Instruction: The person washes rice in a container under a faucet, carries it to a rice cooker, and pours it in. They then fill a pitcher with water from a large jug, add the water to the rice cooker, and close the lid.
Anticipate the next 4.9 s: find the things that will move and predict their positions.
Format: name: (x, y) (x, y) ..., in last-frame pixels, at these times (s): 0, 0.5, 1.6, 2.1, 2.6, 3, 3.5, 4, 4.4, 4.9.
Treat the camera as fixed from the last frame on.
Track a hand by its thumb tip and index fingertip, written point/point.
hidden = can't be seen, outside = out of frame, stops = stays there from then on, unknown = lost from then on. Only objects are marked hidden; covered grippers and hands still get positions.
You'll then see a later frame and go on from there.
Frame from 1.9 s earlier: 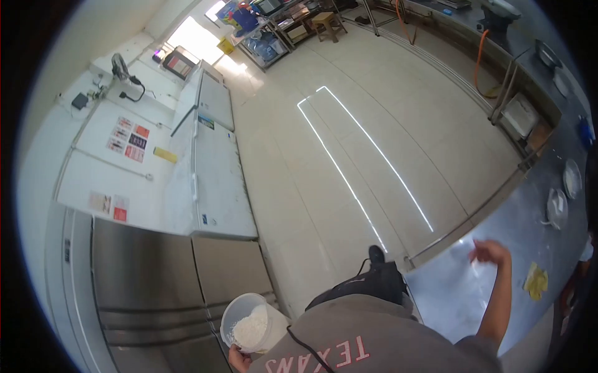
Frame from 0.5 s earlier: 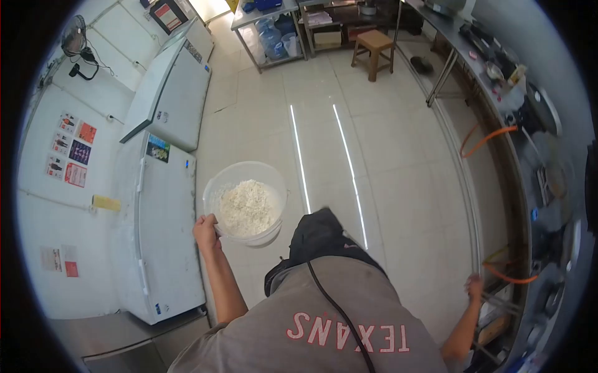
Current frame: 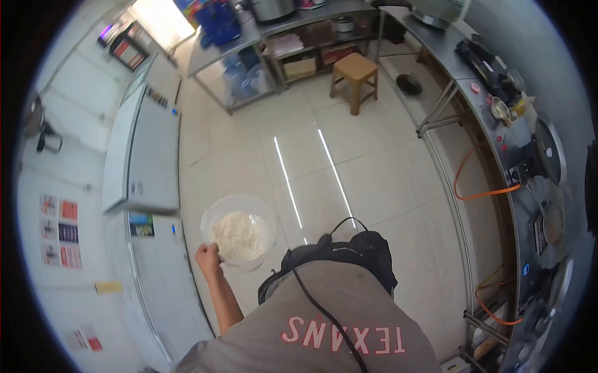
large translucent plastic rice container: (238, 233) (297, 102) (417, 6) (425, 14) (424, 11) (425, 11) (423, 18) (419, 20) stops
metal rice cooker lid with black handle: hidden outside outside outside outside outside (487, 58) (466, 88) stops
left hand: (213, 245)/(211, 250) (270, 96)/(269, 99) outside (411, 7)/(411, 6) stops
right hand: (408, 333)/(406, 331) (446, 254)/(447, 251) (469, 51)/(470, 53) outside outside outside (497, 41)/(497, 45) (484, 73)/(482, 79) (478, 68)/(478, 75) (473, 68)/(474, 74)

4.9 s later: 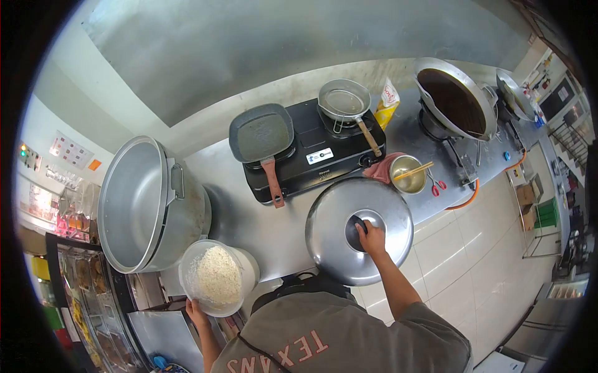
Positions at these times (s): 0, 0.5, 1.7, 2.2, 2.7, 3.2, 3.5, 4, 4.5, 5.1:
large translucent plastic rice container: (218, 277) (211, 276) (235, 268) (99, 182) (114, 187) (105, 172) (100, 180) (101, 189) (101, 190) (105, 199)
left hand: (195, 297)/(194, 291) (243, 305)/(229, 295) (230, 321)/(226, 317) (65, 231)/(69, 222) (107, 214)/(117, 217) (96, 209)/(103, 203) (91, 212)/(98, 207) (90, 214)/(99, 215) (90, 217)/(99, 218) (94, 217)/(103, 218)
right hand: (358, 223)/(364, 222) (343, 218)/(353, 206) (274, 251)/(263, 261) (150, 131)/(156, 134) (95, 149)/(123, 131) (60, 150)/(74, 124) (58, 195)/(61, 168) (51, 192)/(54, 162) (51, 204)/(51, 173) (70, 250)/(52, 238)

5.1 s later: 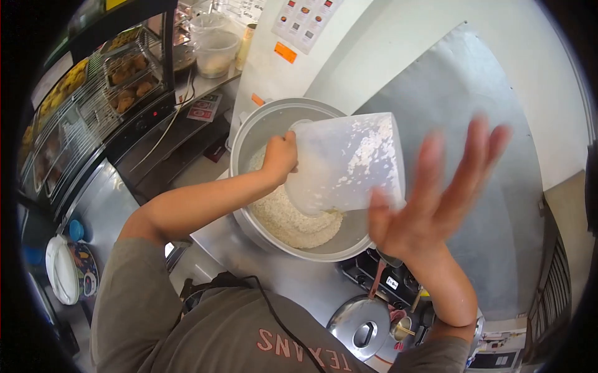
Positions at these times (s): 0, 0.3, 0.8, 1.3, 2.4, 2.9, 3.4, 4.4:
large translucent plastic rice container: (344, 163) (346, 158) (361, 171) (256, 161) hidden hidden hidden hidden
metal rice cooker lid with black handle: (361, 330) (361, 330) (361, 330) (362, 332) (331, 371) hidden hidden hidden
left hand: (292, 128)/(297, 147) (289, 127)/(295, 146) (306, 122)/(292, 138) (142, 228)/(131, 181) unknown
right hand: (336, 185)/(357, 124) (350, 201)/(364, 148) (424, 282)/(427, 275) (365, 335)/(380, 333) (285, 368)/(288, 360) unknown

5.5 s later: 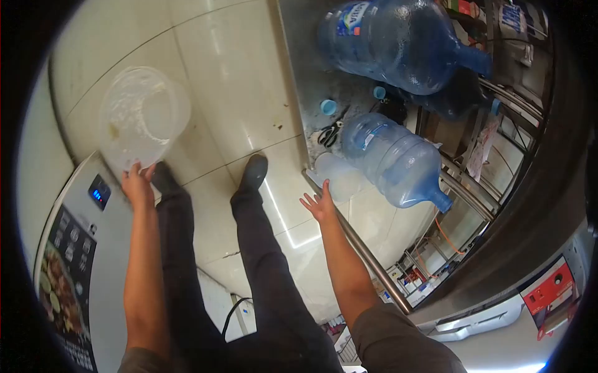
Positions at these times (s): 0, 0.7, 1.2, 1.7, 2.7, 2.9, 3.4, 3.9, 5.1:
large translucent plastic rice container: (143, 117) (148, 104) stops
small clear plastic pitcher: (338, 175) (299, 138) (253, 87) (218, 84) (210, 90) stops
large blue water jug: (397, 43) (397, 43) (398, 43) (376, 51) (354, 98) (344, 94) (307, 90) (257, 136) (267, 178)
left hand: (137, 160)/(132, 155) (277, 156)/(265, 151) (242, 104)/(241, 118) (203, 99)/(201, 115) (327, 169)/(326, 97) (345, 137)/(349, 98) (284, 131)/(288, 105) (221, 164)/(203, 127) (234, 111)/(236, 114)
right hand: (327, 178)/(321, 184) (278, 166)/(280, 158) (445, 48)/(462, 56) (388, 60)/(411, 49) (333, 149)/(383, 123) (408, 145)/(414, 108) (391, 87)/(370, 77) (361, 133)/(340, 123) (335, 212)/(322, 207)

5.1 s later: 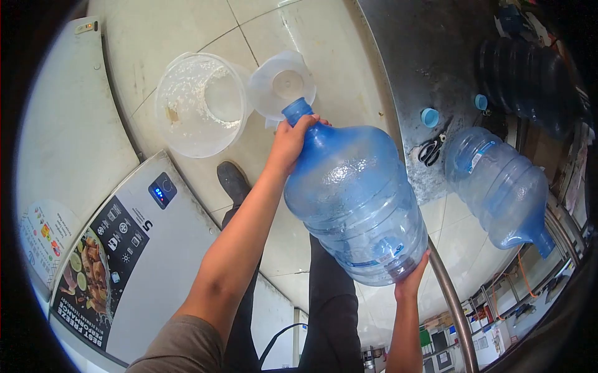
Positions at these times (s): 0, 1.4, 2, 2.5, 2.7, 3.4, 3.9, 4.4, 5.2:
large blue water jug: (355, 199) (362, 218) (366, 219) (367, 219) (367, 218) (366, 216) (360, 207) (362, 204) (364, 203)
right hand: (431, 250)/(415, 239) (446, 277)/(430, 270) (450, 281)/(435, 273) (452, 284)/(439, 275) (452, 285)/(439, 274) (448, 282)/(436, 273) (436, 265)/(422, 254) (439, 259)/(425, 250) (445, 267)/(431, 257)

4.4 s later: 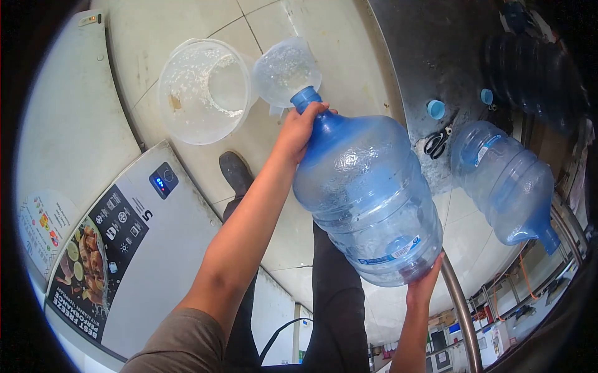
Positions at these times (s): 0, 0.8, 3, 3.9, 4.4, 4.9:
small clear plastic pitcher: (288, 72) (288, 72) (293, 74) (303, 78) (280, 88) (164, 129)
large blue water jug: (367, 194) (370, 193) (466, 44) stops
left hand: (324, 101)/(326, 105) (321, 97)/(325, 102) outside (291, 38)/(292, 34) (236, 46)/(244, 40) (152, 92)/(169, 100)
right hand: (445, 253)/(431, 244) (452, 260)/(437, 251) (266, 103)/(272, 100) (296, 110)/(298, 107) (302, 145)/(305, 135) (212, 170)/(227, 170)

